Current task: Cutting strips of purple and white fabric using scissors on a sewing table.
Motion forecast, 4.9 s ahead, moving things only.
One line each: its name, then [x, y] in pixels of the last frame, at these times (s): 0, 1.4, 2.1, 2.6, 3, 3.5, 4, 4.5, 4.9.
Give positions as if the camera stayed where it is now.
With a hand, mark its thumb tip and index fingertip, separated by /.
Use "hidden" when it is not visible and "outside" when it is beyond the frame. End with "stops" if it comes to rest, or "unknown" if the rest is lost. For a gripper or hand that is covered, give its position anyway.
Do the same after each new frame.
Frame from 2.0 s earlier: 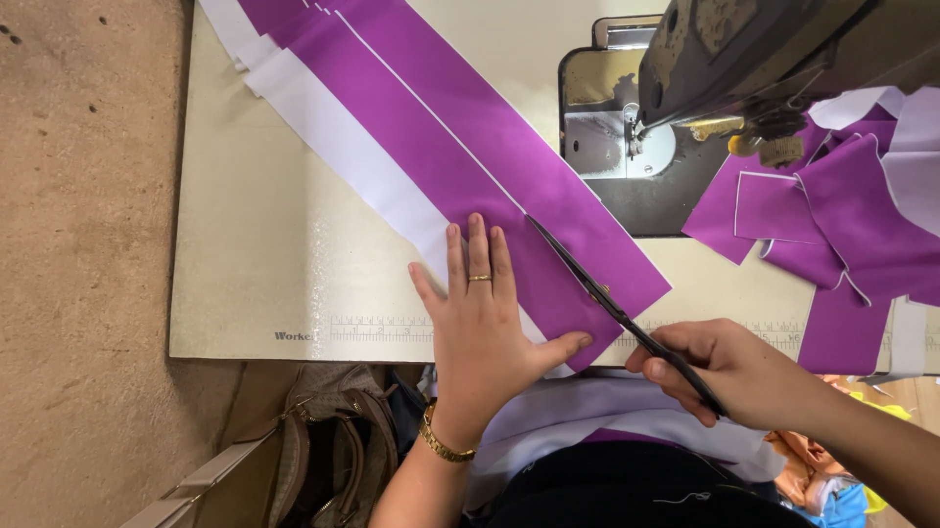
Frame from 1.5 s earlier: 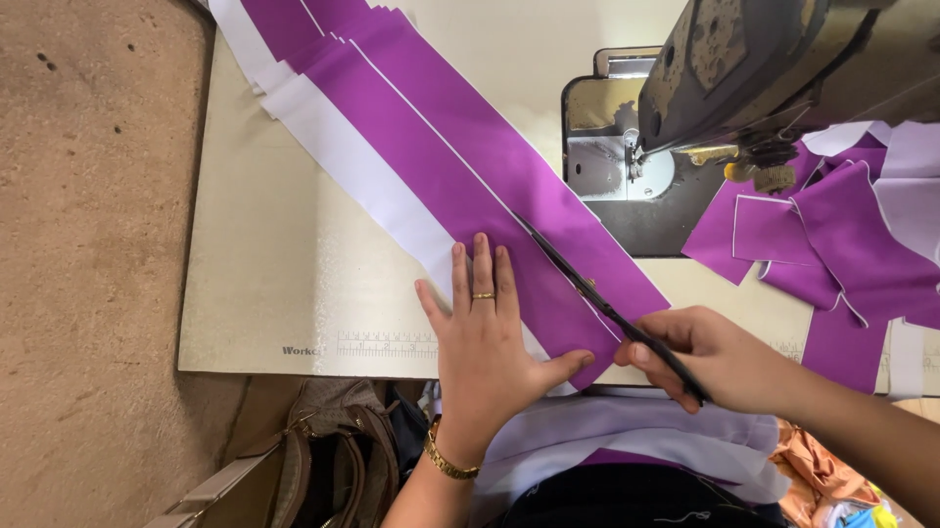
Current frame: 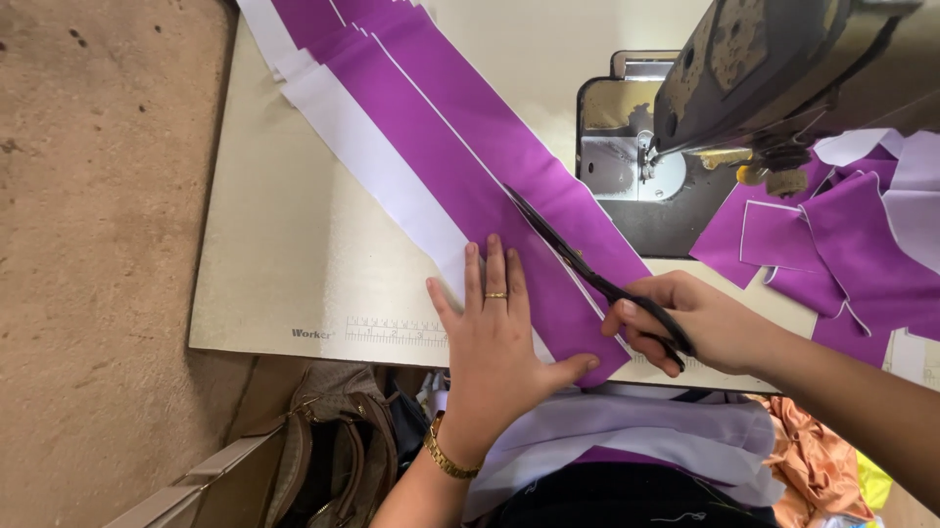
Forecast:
black tailor's scissors: [583, 270] [567, 258] [554, 246] [540, 228] [580, 259] [592, 283] [574, 283] [570, 277] [551, 252]
purple fabric strip: [505, 148] [505, 148] [505, 148] [505, 148] [525, 168] [535, 189] stops
left hand: [597, 361]/[514, 251] [551, 273]/[457, 178] [563, 288]/[465, 191] [573, 300]/[479, 204] [601, 335]/[504, 237] [529, 269]/[436, 184] [537, 286]/[446, 193] stops
right hand: [614, 306]/[608, 341] [584, 302]/[616, 333] [570, 289]/[616, 313] [557, 265]/[586, 297] [610, 302]/[625, 336] [630, 331]/[633, 358] [596, 332]/[622, 358] [591, 332]/[625, 355] [566, 297]/[607, 330]

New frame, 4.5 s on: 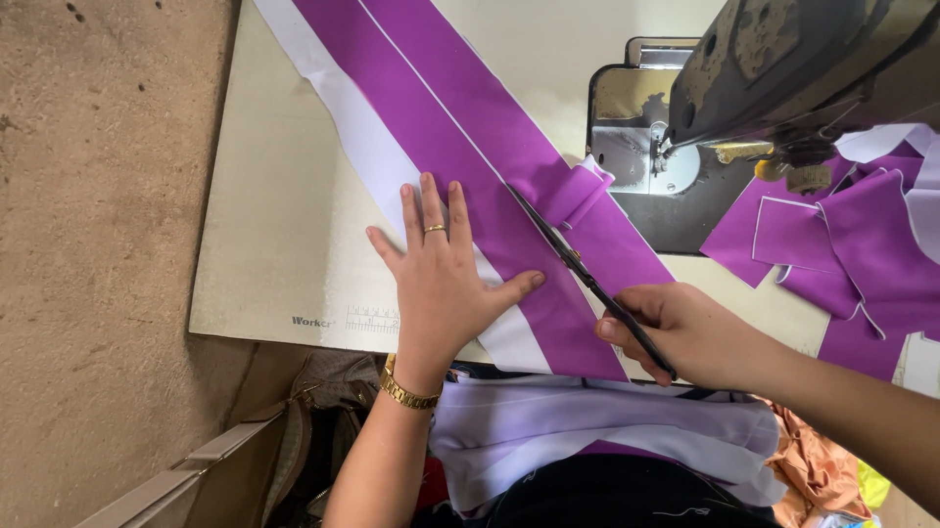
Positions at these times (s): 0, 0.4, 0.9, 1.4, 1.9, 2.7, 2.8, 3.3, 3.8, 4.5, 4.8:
black tailor's scissors: [579, 270] [561, 243] [560, 240] [530, 212] [527, 212] [532, 220] [554, 248] [558, 258] [537, 239] [614, 328] [599, 321]
purple and white fabric strip: [419, 167] [419, 168] [418, 164] [414, 170] [409, 174] [423, 190] [427, 210] [425, 205] [423, 205] [434, 222] [443, 235]
purple fabric strip: [546, 177] [546, 177] [546, 177] [546, 177] [546, 177] [533, 170] [531, 176] [530, 170] [530, 170] [521, 182] [532, 182]
left hand: [542, 276]/[453, 182] [545, 278]/[454, 183] [542, 278]/[452, 182] [542, 278]/[454, 185] [540, 280]/[452, 188] [564, 311]/[478, 221] [568, 322]/[491, 240] [533, 272]/[438, 183] [532, 275]/[438, 188] [496, 177]/[484, 167] [515, 151]/[523, 129]
right hand: [599, 326]/[633, 351] [574, 290]/[615, 324] [569, 291]/[615, 319] [541, 241]/[562, 278] [535, 250]/[567, 283] [536, 262]/[586, 292] [564, 293]/[598, 320] [583, 305]/[591, 335] [552, 283]/[569, 314] [654, 392]/[667, 413] [636, 378]/[651, 402]

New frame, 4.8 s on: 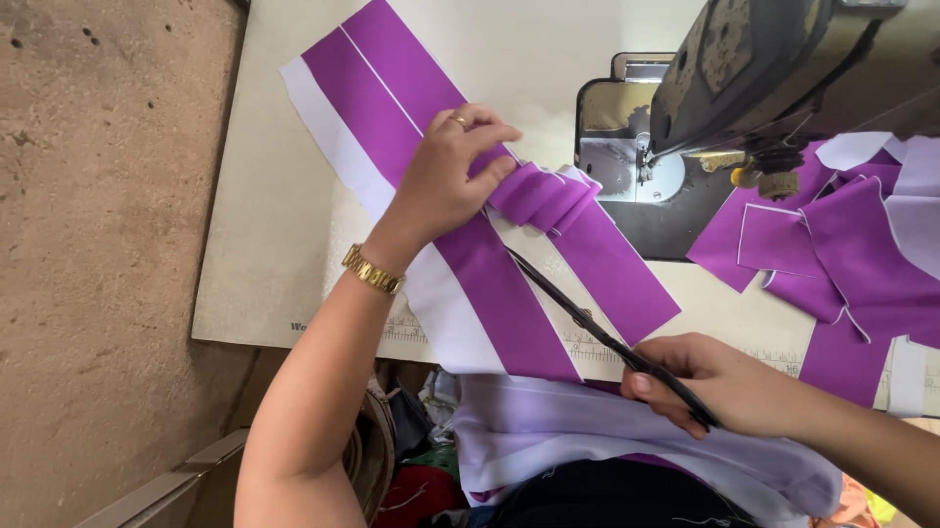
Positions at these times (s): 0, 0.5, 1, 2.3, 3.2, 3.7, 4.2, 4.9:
black tailor's scissors: [590, 326] [537, 275] [532, 278] [485, 220] [466, 195] [445, 175] [419, 154] [406, 122]
purple and white fabric strip: [438, 242] [422, 220] [417, 220] stops
left hand: [507, 160]/[514, 140] [491, 269]/[401, 171] [490, 270]/[400, 172] [492, 273]/[394, 173] stops
right hand: [626, 381]/[643, 405] [565, 322]/[571, 348] [549, 330]/[571, 355] [492, 259]/[512, 286] [470, 235]/[496, 256] [442, 209]/[477, 231] [409, 182]/[453, 211] [393, 142]/[440, 177]

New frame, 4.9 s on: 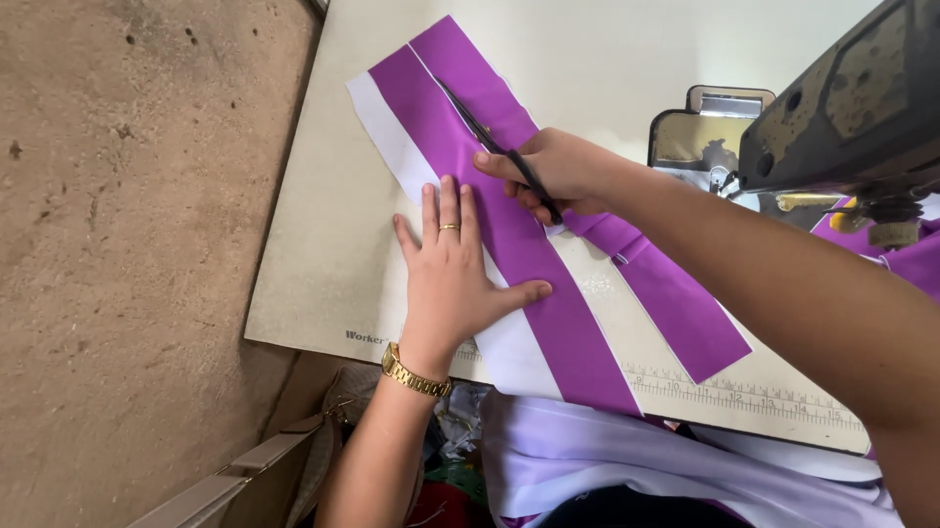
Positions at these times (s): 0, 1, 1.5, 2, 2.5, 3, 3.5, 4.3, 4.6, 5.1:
black tailor's scissors: [486, 139] [461, 96] [453, 84] [536, 259] [934, 289] [919, 351] [813, 336] [876, 474] outside [914, 473]
purple and white fabric strip: [482, 239] [481, 243] [477, 243] [479, 236] [498, 177] [531, 178] [512, 169] [522, 145] stops
purple fabric strip: [587, 224] [587, 224] [587, 224] [588, 219] outside outside outside hidden hidden hidden
pile of purple fabric strips: [889, 257] [889, 257] [889, 257] [889, 257] [889, 257] [889, 257] [889, 257] [889, 257] outside [938, 265]
left hand: [553, 301]/[465, 190] [555, 292]/[466, 185] [554, 293]/[466, 185] [548, 297]/[470, 188] [568, 101]/[487, 38] [622, 254]/[565, 156] [647, 314]/[590, 219] [742, 391]/[740, 292] outside outside/[841, 409]
right hand: [473, 159]/[510, 196] [442, 117]/[489, 148] [435, 105]/[479, 131] [625, 279]/[608, 254] outside outside [886, 367]/[881, 335] outside outside outside

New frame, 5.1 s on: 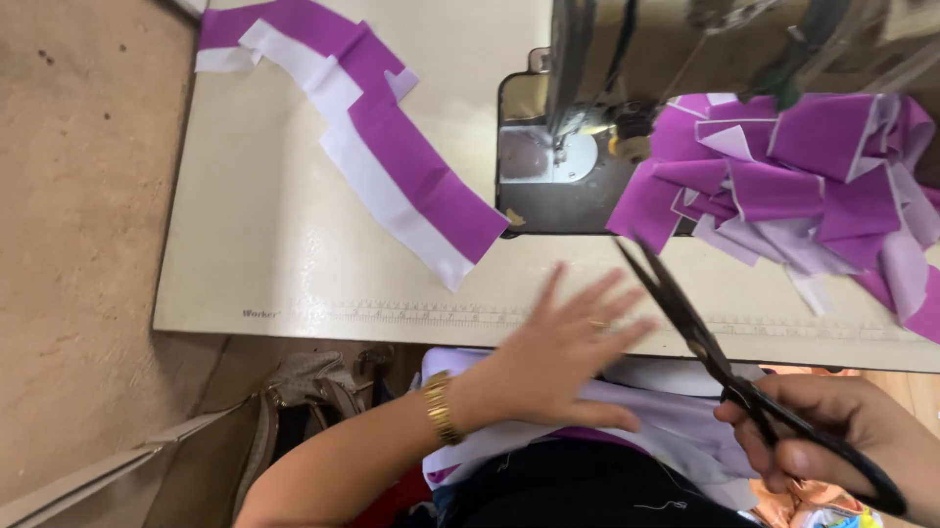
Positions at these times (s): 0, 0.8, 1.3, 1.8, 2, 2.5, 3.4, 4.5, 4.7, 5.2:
black tailor's scissors: [718, 362] [598, 373] [578, 356] [581, 359] [585, 364] [557, 335] [549, 321] [509, 269] [512, 272] [497, 247]
purple and white fabric strip: [364, 117] [386, 129] [388, 133] [386, 136] [387, 135] [387, 132] [382, 120] [376, 119] stops
left hand: [636, 419]/[657, 315] [503, 286]/[449, 198] [510, 298]/[444, 207] [510, 299]/[442, 207] [511, 301]/[442, 208] [513, 307]/[438, 214] [499, 285]/[415, 185] [501, 293]/[413, 190] stops
right hand: [781, 455]/[717, 422] [661, 427]/[616, 437] [617, 424]/[607, 428] [616, 431]/[608, 435] [620, 436]/[612, 444] [583, 400]/[591, 413] [574, 383]/[594, 403] [531, 315]/[554, 340] [535, 315]/[550, 343] [513, 289]/[550, 310]

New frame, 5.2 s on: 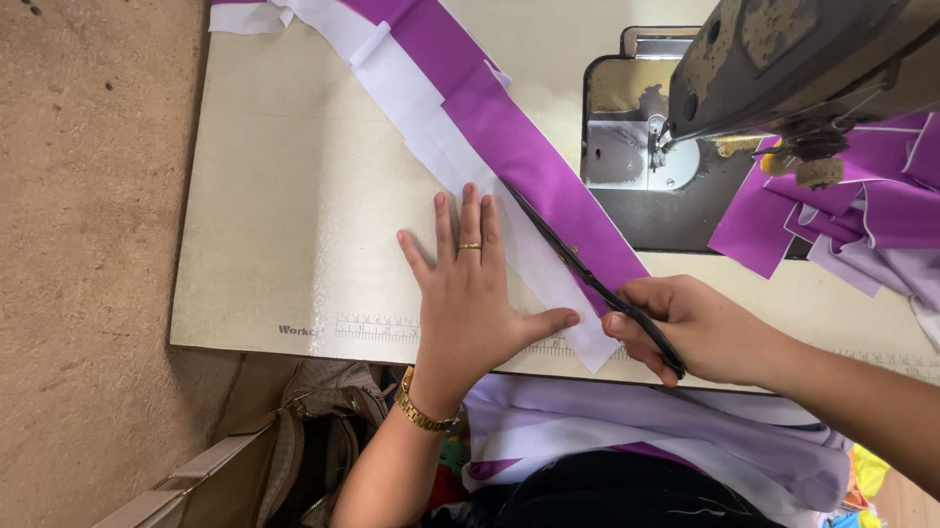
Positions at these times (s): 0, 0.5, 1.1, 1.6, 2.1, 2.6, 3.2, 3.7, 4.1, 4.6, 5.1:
black tailor's scissors: [580, 267] [557, 242] [667, 360] [634, 320] [623, 317] [615, 308] [599, 283] [569, 252] [559, 229] [563, 241] [645, 348]
purple and white fabric strip: [444, 107] [441, 107] [452, 131] [459, 136] [460, 139] [459, 140] [457, 135] [456, 129] [460, 132] [464, 139] [446, 170]
left hand: [583, 321]/[488, 196] [584, 320]/[489, 199] [614, 374]/[560, 273] [582, 303]/[483, 201] [583, 304]/[483, 199] [586, 308]/[483, 202] [585, 309]/[483, 200] [585, 310]/[484, 201] [585, 309]/[487, 201] [589, 319]/[493, 210] [553, 290]/[483, 223]
right hand: [601, 318]/[645, 344] [578, 288]/[614, 318] [717, 431]/[709, 460] [681, 385]/[691, 411] [661, 382]/[687, 408] [661, 372]/[676, 397] [629, 343]/[670, 365] [598, 304]/[635, 330] [580, 274]/[622, 304] [584, 289]/[619, 311] [697, 422]/[724, 441]

